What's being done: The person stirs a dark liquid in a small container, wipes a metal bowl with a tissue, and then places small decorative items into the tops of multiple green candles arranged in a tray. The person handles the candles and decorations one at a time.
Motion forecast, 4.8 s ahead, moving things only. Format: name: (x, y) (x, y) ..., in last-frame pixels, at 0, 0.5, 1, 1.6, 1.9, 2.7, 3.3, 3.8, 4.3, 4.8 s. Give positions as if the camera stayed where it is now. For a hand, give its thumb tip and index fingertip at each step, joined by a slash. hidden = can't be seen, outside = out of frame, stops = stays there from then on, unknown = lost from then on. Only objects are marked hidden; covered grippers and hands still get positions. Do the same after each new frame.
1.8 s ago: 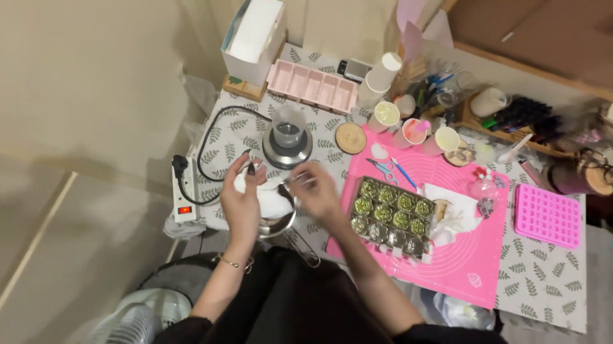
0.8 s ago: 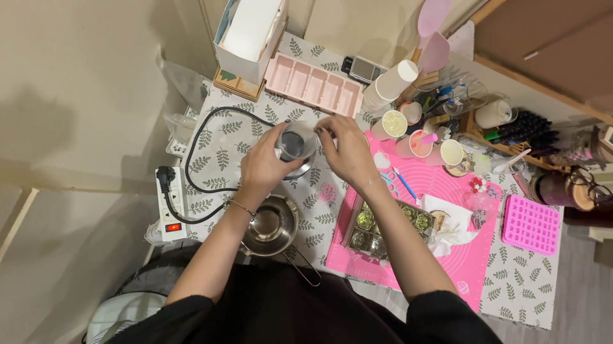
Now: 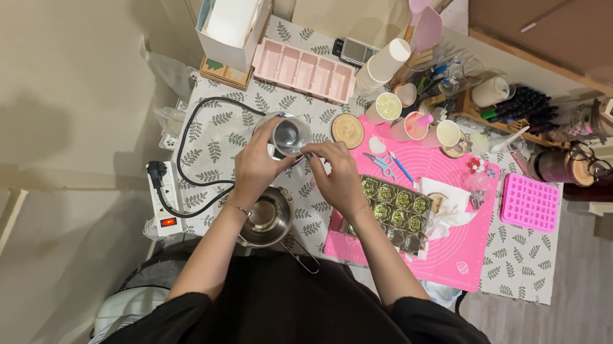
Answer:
thin stirring rod: (298, 156) (296, 152) (296, 139) (289, 148) (293, 149) (288, 154) (290, 153) (292, 149) (299, 146) (290, 141)
right hand: (312, 157)/(305, 150) (316, 153)/(311, 148) (315, 142)/(307, 135) (309, 153)/(301, 146) (314, 153)/(305, 146) (307, 159)/(298, 152) (308, 157)/(301, 150) (311, 150)/(302, 144) (319, 147)/(311, 140) (307, 146)/(299, 140)

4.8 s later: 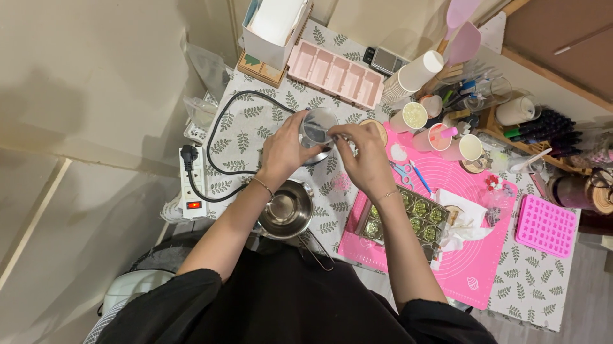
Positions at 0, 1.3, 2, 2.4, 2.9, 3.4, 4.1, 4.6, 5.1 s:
thin stirring rod: (322, 134) (329, 134) (322, 137) (321, 129) (320, 131) (323, 127) (327, 123) (323, 110) (310, 110)
white tissue: hidden (276, 168) (269, 167) (263, 166) (274, 170) (267, 169) (268, 169) (271, 167) (271, 165)
left hand: (324, 149)/(306, 110) (316, 144)/(298, 107) (314, 146)/(305, 105) (308, 149)/(306, 105) (318, 145)/(301, 105) (311, 148)/(306, 107) (311, 147)/(305, 106) (313, 143)/(300, 104) (312, 142)/(303, 101)
right hand: (338, 140)/(331, 134) (349, 140)/(341, 135) (337, 143)/(330, 137) (337, 133)/(330, 128) (337, 132)/(329, 126) (345, 123)/(336, 122) (344, 125)/(338, 119) (333, 100)/(332, 98) (314, 95)/(317, 95)

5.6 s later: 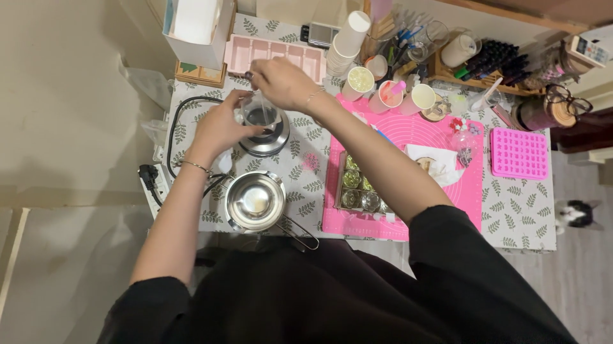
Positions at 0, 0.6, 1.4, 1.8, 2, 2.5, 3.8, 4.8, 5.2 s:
clear plastic beaker: (259, 112) (259, 112) (261, 116) (261, 116) (261, 116) (264, 115) (270, 105) stops
thin stirring rod: (258, 97) (271, 97) (266, 110) (271, 111) (272, 110) (275, 105) (270, 85) (334, 133) (324, 174)
white tissue: (223, 162) (221, 169) (208, 213) (192, 231) (193, 228) (230, 173) hidden (195, 267) (235, 204)
left hand: (263, 133)/(248, 96) (264, 140)/(239, 93) (233, 172)/(199, 132) (209, 187)/(177, 156) (213, 183)/(181, 153) (261, 143)/(244, 98) (267, 164)/(224, 126) (194, 207)/(202, 220) (194, 197)/(207, 194)
right hand: (254, 75)/(257, 82) (265, 75)/(267, 80) (281, 81)/(283, 83) (292, 85)/(291, 87) (293, 86)/(291, 89) (297, 86)/(295, 89) (320, 87)/(312, 90) (375, 115)/(360, 118) (369, 153)/(361, 160)

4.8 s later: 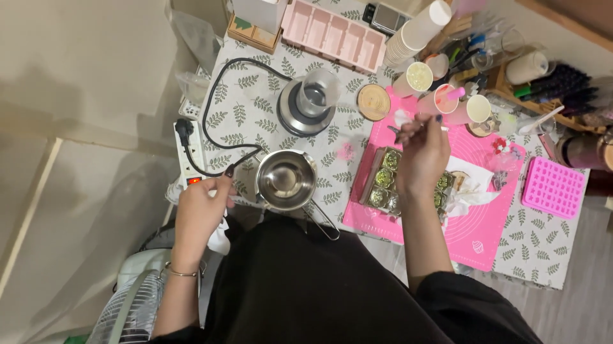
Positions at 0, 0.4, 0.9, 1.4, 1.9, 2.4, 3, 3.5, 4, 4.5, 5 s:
thin stirring rod: (396, 132) (372, 170) (475, 164) (514, 194) (552, 221) (515, 190) outside (576, 127) outside stops
white tissue: (219, 236) (269, 182) (414, 147) (428, 163) (446, 161) (478, 143) (480, 144) (498, 139) (507, 132) (501, 170) (489, 183)
left hand: (229, 177)/(232, 191) (231, 166)/(244, 167) (383, 171)/(399, 144) (430, 174)/(430, 157) (450, 163)/(449, 158) (483, 144)/(481, 134) (487, 143)/(480, 137) (508, 140)/(494, 133) (506, 141)/(498, 146) (517, 181)/(516, 152) (498, 187)/(493, 171)
right hand: (437, 120)/(420, 120) (418, 159)/(408, 165) (492, 162)/(478, 158) (508, 188)/(492, 181) (517, 227)/(517, 215) (503, 215)/(495, 206) outside (586, 133)/(581, 127) (545, 162)/(545, 130) (493, 177)/(488, 163) (485, 185)/(478, 174)

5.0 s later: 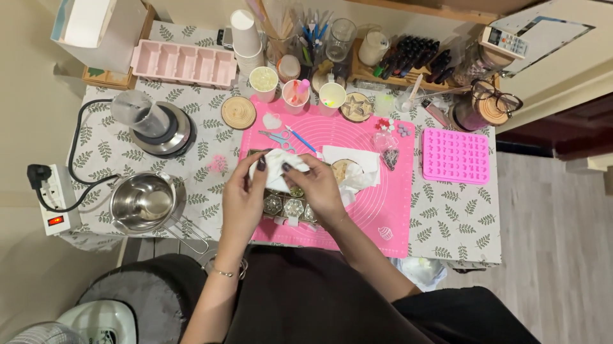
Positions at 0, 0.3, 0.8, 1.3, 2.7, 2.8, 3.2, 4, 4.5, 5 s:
white tissue: (280, 168) (285, 169) (287, 175) (277, 176) (308, 166) (307, 165) (301, 167) (362, 204) (397, 272) (523, 314)
left hand: (267, 169)/(267, 156) (277, 176)/(276, 159) (282, 179)/(282, 171) (255, 174)/(256, 169) (290, 170)/(299, 150) (291, 177)/(300, 153) (285, 173)/(289, 157) (357, 226)/(350, 204) (409, 298)/(391, 281) (527, 336)/(510, 316)
right hand: (287, 171)/(286, 163) (294, 172)/(291, 162) (294, 178)/(288, 178) (283, 178)/(280, 172) (308, 170)/(306, 161) (305, 170)/(316, 148) (300, 177)/(308, 159) (366, 211)/(361, 195) (400, 273)/(386, 258) (529, 317)/(515, 299)

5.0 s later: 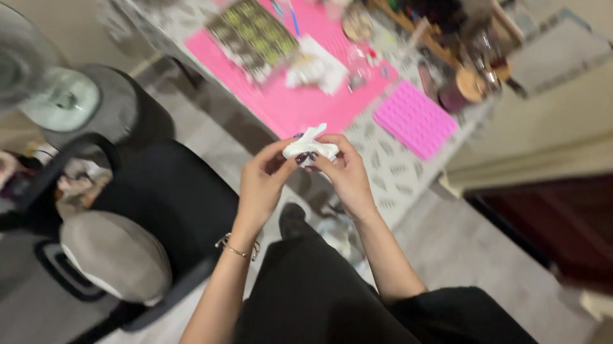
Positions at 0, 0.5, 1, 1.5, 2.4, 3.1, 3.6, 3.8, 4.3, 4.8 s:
white tissue: (309, 147) (381, 239) (432, 277) (356, 236) hidden hidden hidden hidden hidden hidden
dark red wooden door: (554, 234) (554, 234) (554, 234) (554, 234) (554, 234) (554, 234) outside outside outside outside
left hand: (297, 158)/(297, 139) (375, 260)/(368, 243) (436, 294)/(422, 284) (385, 273)/(374, 268) (496, 290)/(482, 273) (610, 219)/(594, 206) outside outside/(607, 197) (595, 205)/(580, 193) (566, 223)/(548, 211)
right hand: (315, 156)/(316, 140) (386, 246)/(380, 234) (433, 272)/(426, 268) (362, 240)/(358, 240) (531, 231)/(512, 228) outside outside outside outside outside

